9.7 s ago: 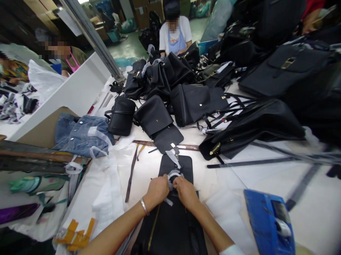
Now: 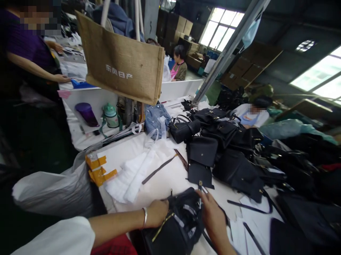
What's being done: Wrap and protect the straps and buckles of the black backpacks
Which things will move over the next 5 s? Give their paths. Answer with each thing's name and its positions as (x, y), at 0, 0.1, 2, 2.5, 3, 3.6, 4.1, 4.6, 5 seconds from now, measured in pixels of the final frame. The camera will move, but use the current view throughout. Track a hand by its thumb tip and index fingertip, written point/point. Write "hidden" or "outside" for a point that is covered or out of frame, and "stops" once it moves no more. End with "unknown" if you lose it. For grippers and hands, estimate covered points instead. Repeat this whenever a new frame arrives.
black backpack with gold zipper: (176, 228) (175, 231) (170, 233) stops
translucent white strap sleeve: hidden hidden hidden hidden (142, 168) (135, 181) (148, 184) (155, 180) (153, 177)
right hand: (211, 207)/(199, 192) (193, 211)/(181, 198) outside unknown

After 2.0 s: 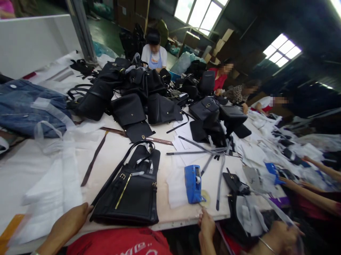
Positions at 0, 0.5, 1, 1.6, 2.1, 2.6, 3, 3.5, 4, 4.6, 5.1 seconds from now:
black backpack with gold zipper: (132, 191) (132, 191) (132, 191) (132, 191) (132, 191) (132, 191) (132, 191) (132, 191) (131, 185) (130, 183) (125, 185)
translucent white strap sleeve: hidden hidden (56, 178) (50, 199) (71, 185) (80, 174) (76, 174) (71, 174) (63, 180) stops
left hand: (91, 206)/(87, 214) (61, 220)/(59, 225) (60, 204)/(59, 211) (47, 195)/(53, 205) (73, 182)/(78, 185) (77, 176)/(79, 177) (74, 172)/(76, 177) (72, 177)/(75, 177) (69, 180)/(69, 182) (65, 180)/(67, 181) (65, 179)/(67, 180)

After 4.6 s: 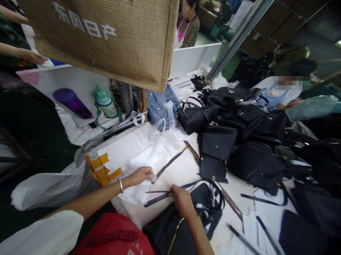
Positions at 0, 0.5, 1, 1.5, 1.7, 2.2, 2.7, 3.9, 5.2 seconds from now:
black backpack with gold zipper: (181, 225) (179, 226) (179, 226) (179, 225) (179, 226) (180, 227) (181, 229) (185, 229) (184, 236)
translucent white strap sleeve: (152, 176) (152, 176) (152, 177) (153, 178) (154, 180) (159, 182) (156, 182) (175, 167) (179, 172)
left hand: (153, 177)/(152, 178) (153, 177)/(153, 177) (154, 176)/(153, 177) (154, 177)/(154, 178) (156, 180)/(156, 181) (161, 188)/(166, 185) (160, 187)/(163, 185) (190, 183)/(192, 186) (149, 179)/(146, 183)
right hand: (173, 193)/(171, 192) (180, 194)/(177, 197) (181, 196)/(178, 198) (180, 197)/(178, 202) (178, 197)/(176, 200) (177, 197)/(175, 197) (178, 197)/(177, 198) (185, 185)/(185, 185) (146, 189)/(150, 189)

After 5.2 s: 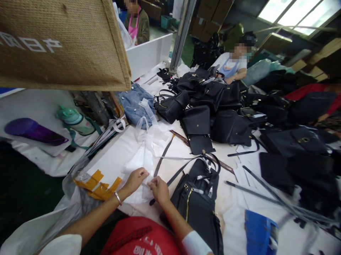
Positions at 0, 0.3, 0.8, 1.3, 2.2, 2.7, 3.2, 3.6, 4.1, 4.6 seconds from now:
black backpack with gold zipper: (194, 205) (194, 205) (194, 205) (194, 205) (192, 200) (192, 197) (193, 194) (191, 199) stops
translucent white strap sleeve: (148, 179) (151, 177) (157, 183) (163, 176) (156, 169) (154, 170) (156, 169) (156, 170) (162, 172) (164, 172)
left hand: (149, 173)/(147, 178) (150, 171)/(149, 177) (163, 175)/(164, 184) (166, 177)/(164, 176) (156, 168)/(156, 169) (155, 167)/(154, 170) (157, 166)/(155, 170) (158, 167)/(156, 171) (164, 166)/(163, 172) (168, 175)/(168, 171)
right hand: (150, 183)/(153, 182) (154, 179)/(156, 180) (154, 194)/(155, 196) (165, 175)/(167, 182) (175, 182)/(172, 181) (185, 173)/(182, 171) (188, 173)/(184, 172) (188, 175)/(184, 173) (180, 176)/(177, 171) (181, 175)/(178, 172)

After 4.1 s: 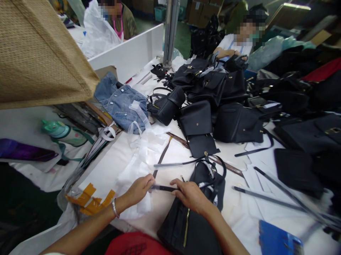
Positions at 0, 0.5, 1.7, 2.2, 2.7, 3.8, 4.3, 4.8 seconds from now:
black backpack with gold zipper: (189, 216) (190, 217) (197, 206) (197, 203) (197, 207) hidden hidden outside
translucent white strap sleeve: (172, 165) (172, 165) (170, 166) (165, 166) (178, 174) hidden hidden outside
translucent white strap sleeve: (153, 187) (155, 187) (166, 172) (161, 172) (175, 175) hidden hidden outside
left hand: (155, 180)/(154, 187) (160, 191)/(161, 185) (182, 171)/(182, 174) (183, 166)/(183, 168) (180, 170)/(179, 174) unknown
right hand: (174, 192)/(171, 184) (175, 190)/(173, 185) (184, 173)/(183, 164) (185, 165)/(184, 165) (186, 179)/(186, 174) unknown

